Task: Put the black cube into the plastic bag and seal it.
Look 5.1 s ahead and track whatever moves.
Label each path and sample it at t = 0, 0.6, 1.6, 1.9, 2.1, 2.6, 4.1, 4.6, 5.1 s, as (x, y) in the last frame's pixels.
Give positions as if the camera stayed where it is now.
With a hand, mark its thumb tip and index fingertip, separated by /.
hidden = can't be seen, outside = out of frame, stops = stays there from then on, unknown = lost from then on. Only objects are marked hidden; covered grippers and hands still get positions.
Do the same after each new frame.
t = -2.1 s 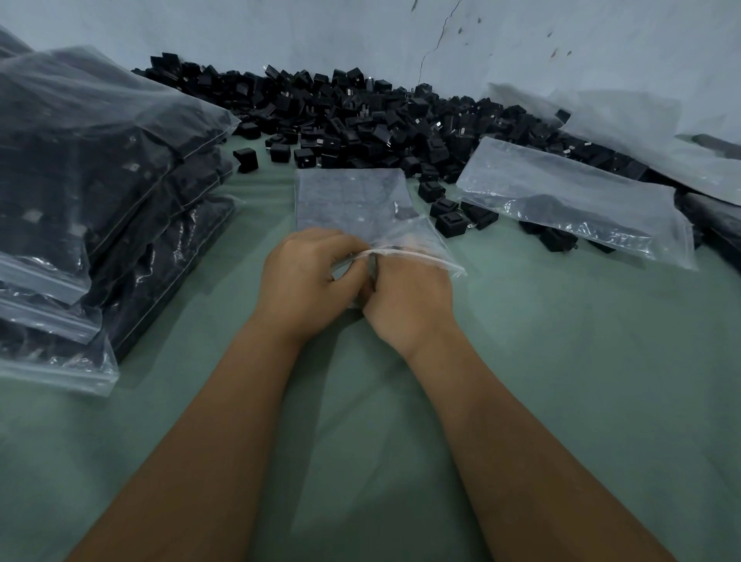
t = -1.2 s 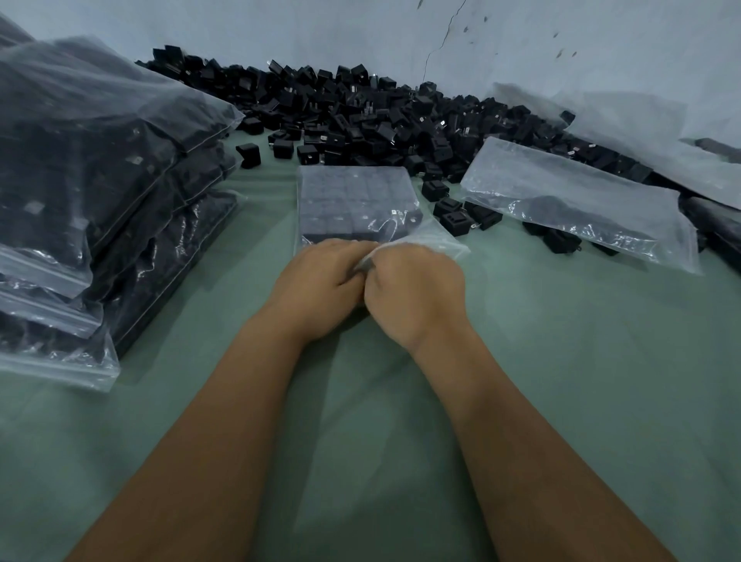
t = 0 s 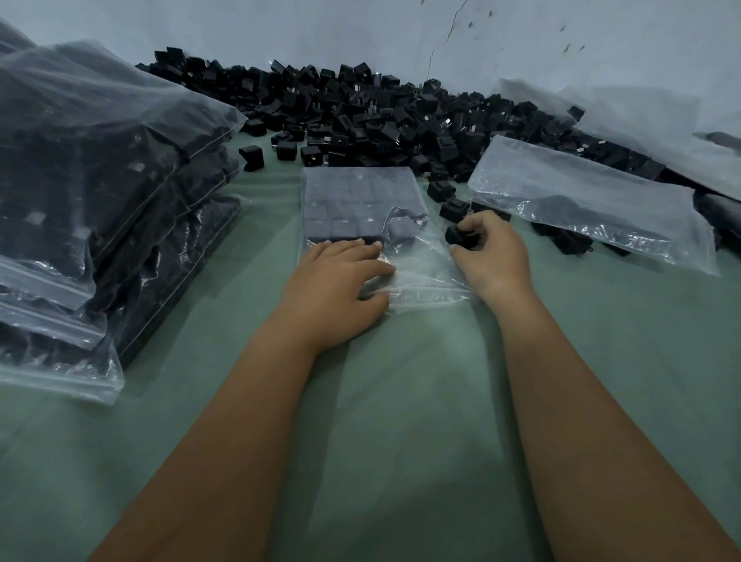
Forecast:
black cube: (462, 236) (449, 235) (398, 267) (409, 254) (406, 258) (396, 269) hidden hidden hidden
left hand: (386, 291)/(397, 260) (384, 272)/(394, 257) (373, 240)/(376, 236) (381, 249)/(384, 244) (381, 252)/(385, 245) (385, 251)/(386, 246) (382, 250)/(381, 249) (380, 266)/(383, 260) (393, 286)/(390, 268)
right hand: (451, 245)/(456, 227) (438, 249)/(447, 216) (388, 288)/(391, 280) (372, 293)/(390, 261) (378, 283)/(379, 280) (381, 284)/(387, 286) (387, 273)/(393, 275) (386, 272)/(402, 288) (408, 263)/(410, 239)

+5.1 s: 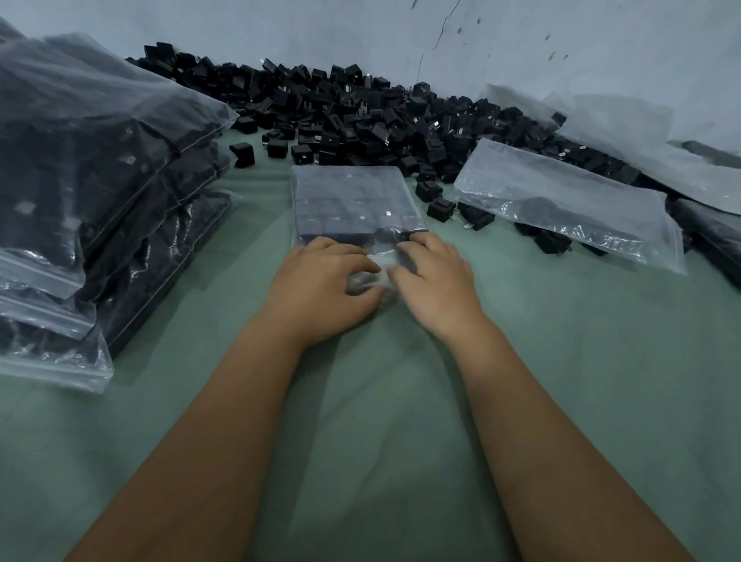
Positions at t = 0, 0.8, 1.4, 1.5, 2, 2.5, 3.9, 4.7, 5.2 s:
black cube: hidden hidden hidden hidden (470, 231) (464, 231) (365, 274) (346, 290) hidden
empty clear plastic bag: (570, 203) (570, 203) (616, 187) (610, 188) (600, 196) stops
left hand: (380, 281)/(378, 264) (350, 245)/(350, 224) (355, 251)/(350, 218) (357, 251)/(351, 218) (355, 240)/(348, 217) (351, 241)/(350, 233) (335, 238)/(342, 247) (284, 256)/(288, 246) (289, 243)/(291, 232)
right hand: (395, 260)/(397, 237) (384, 241)/(381, 207) (572, 204)/(571, 203) (567, 212)/(558, 224) (463, 239)/(467, 205) (448, 237)/(463, 210) (371, 274)/(379, 269) (338, 301)/(338, 291) (311, 290)/(296, 275)

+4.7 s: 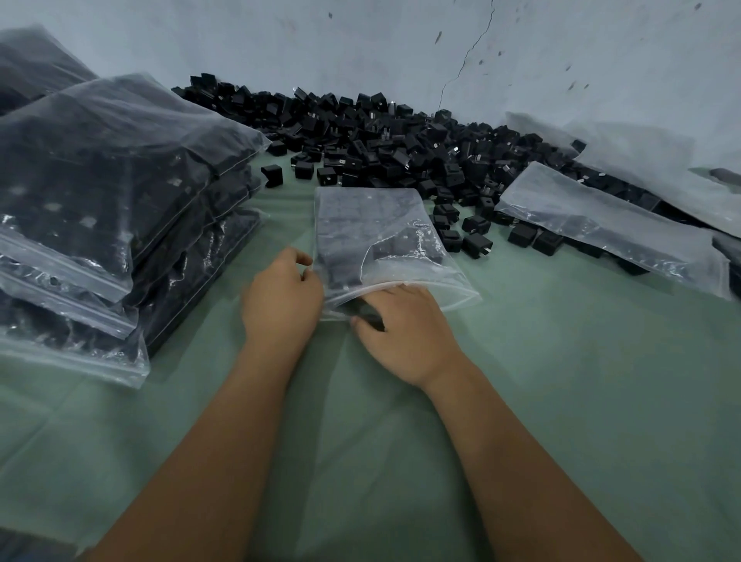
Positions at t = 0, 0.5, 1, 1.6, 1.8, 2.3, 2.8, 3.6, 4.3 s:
black cube: (477, 245) (477, 245) (481, 246) (485, 248) (484, 247) (384, 277) (370, 276) (346, 275) hidden
left hand: (305, 272)/(309, 262) (311, 260)/(312, 250) (328, 279)/(344, 277) (385, 305)/(379, 257) (365, 296)/(370, 256) (352, 278)/(365, 262) (339, 261)/(357, 237) (312, 263)/(327, 247) (317, 263)/(330, 252)
right hand: (352, 316)/(354, 307) (328, 305)/(315, 290) (469, 226)/(457, 231) (477, 248)/(470, 232) (470, 255)/(463, 238) (382, 297)/(373, 292) (354, 310)/(348, 282) (341, 310)/(350, 303) (336, 320)/(337, 283)

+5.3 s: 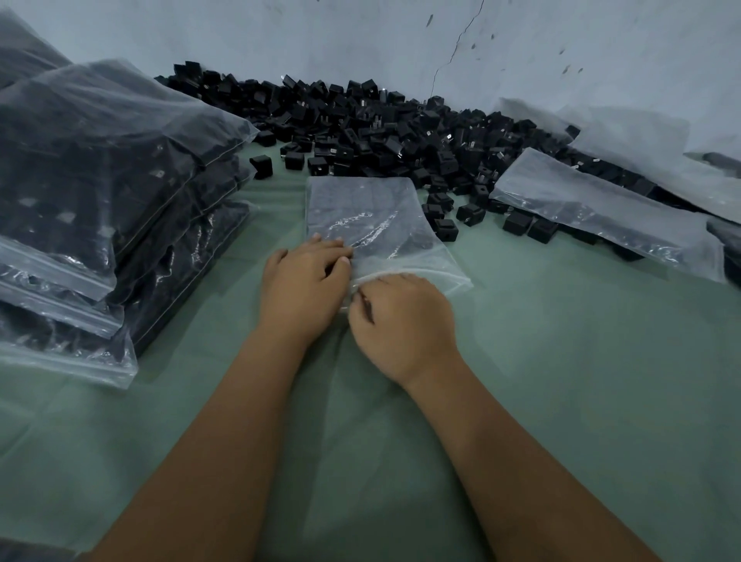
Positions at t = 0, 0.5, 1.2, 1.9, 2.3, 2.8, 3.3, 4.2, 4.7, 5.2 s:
black cube: (446, 229) (446, 229) (487, 241) (373, 278) (375, 268) (368, 285) hidden hidden hidden hidden
black cube: (434, 212) (434, 212) (434, 212) (434, 212) (434, 212) (434, 212) (434, 212) (442, 216) (478, 238) (410, 277)
black cube: (441, 202) (441, 202) (441, 202) (441, 202) (441, 202) (441, 202) (441, 202) (441, 202) (457, 224) (457, 224)
left hand: (338, 256)/(352, 244) (347, 268)/(352, 245) (365, 284)/(374, 240) (349, 258)/(354, 239) (347, 247)/(360, 255) (350, 270)/(357, 245) (354, 281)/(377, 251) (355, 286)/(375, 252) (356, 285)/(374, 252) (363, 281)/(375, 256)
right hand: (356, 289)/(368, 309) (454, 249)/(441, 199) (474, 247)/(491, 223) (369, 296)/(380, 275) (377, 280)/(388, 272) (358, 300)/(365, 283) (403, 267)/(399, 278) (430, 223)/(430, 206) (460, 237)/(478, 227) (403, 280)/(403, 265)

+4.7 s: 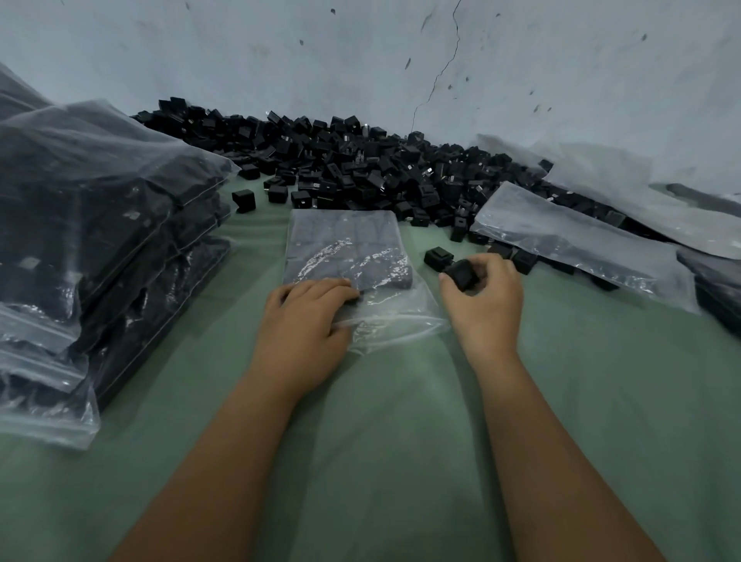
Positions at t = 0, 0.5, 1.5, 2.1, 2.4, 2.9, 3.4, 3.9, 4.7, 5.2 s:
black cube: (461, 275) (393, 318) (370, 325) (377, 311) (372, 307) (376, 305) (385, 311) hidden hidden hidden
black cube: (472, 278) (472, 278) (472, 278) (472, 278) (472, 278) (472, 278) (472, 278) (472, 278) (472, 278) (452, 289)
left hand: (339, 324)/(357, 289) (346, 320)/(358, 294) (339, 305)/(361, 288) (343, 319)/(360, 292) (343, 292)/(358, 274) (344, 291)/(345, 265) (344, 310)/(347, 301) (342, 317)/(358, 284) (345, 319)/(358, 290) (361, 319)/(363, 289)
right hand: (443, 273)/(460, 263) (386, 321)/(386, 306) (374, 342)/(376, 336) (360, 333)/(370, 328) (350, 336)/(367, 326) (351, 336)/(360, 320) (352, 333)/(367, 304) (356, 327)/(362, 305) (449, 298)/(469, 275) (485, 279)/(473, 293)

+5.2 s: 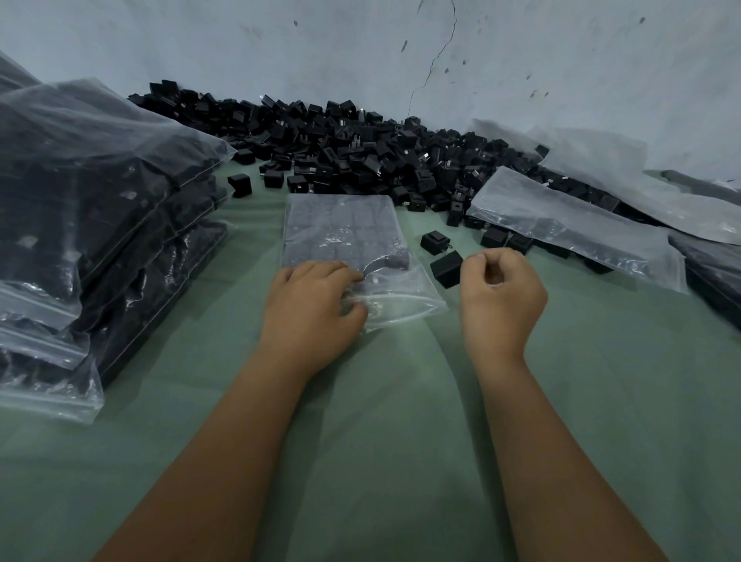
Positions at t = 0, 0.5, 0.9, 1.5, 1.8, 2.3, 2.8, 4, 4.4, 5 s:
black cube: (448, 269) (371, 305) (368, 310) (367, 310) (374, 312) (382, 302) (407, 291) (396, 278) stops
left hand: (358, 298)/(360, 270) (351, 276)/(349, 273) (347, 275)/(347, 273) (344, 268)/(343, 270) (347, 269)/(345, 272) (348, 284)/(351, 282) (350, 293)/(351, 293) (353, 297)/(349, 299) stops
right hand: (480, 259)/(468, 272) (396, 289)/(396, 306) (395, 301)/(410, 325) (359, 309)/(369, 295) (379, 288)/(393, 309) (364, 302)/(392, 259) (400, 298)/(420, 276) (406, 279)/(410, 279) (416, 280)/(415, 284) (427, 302)/(402, 272)

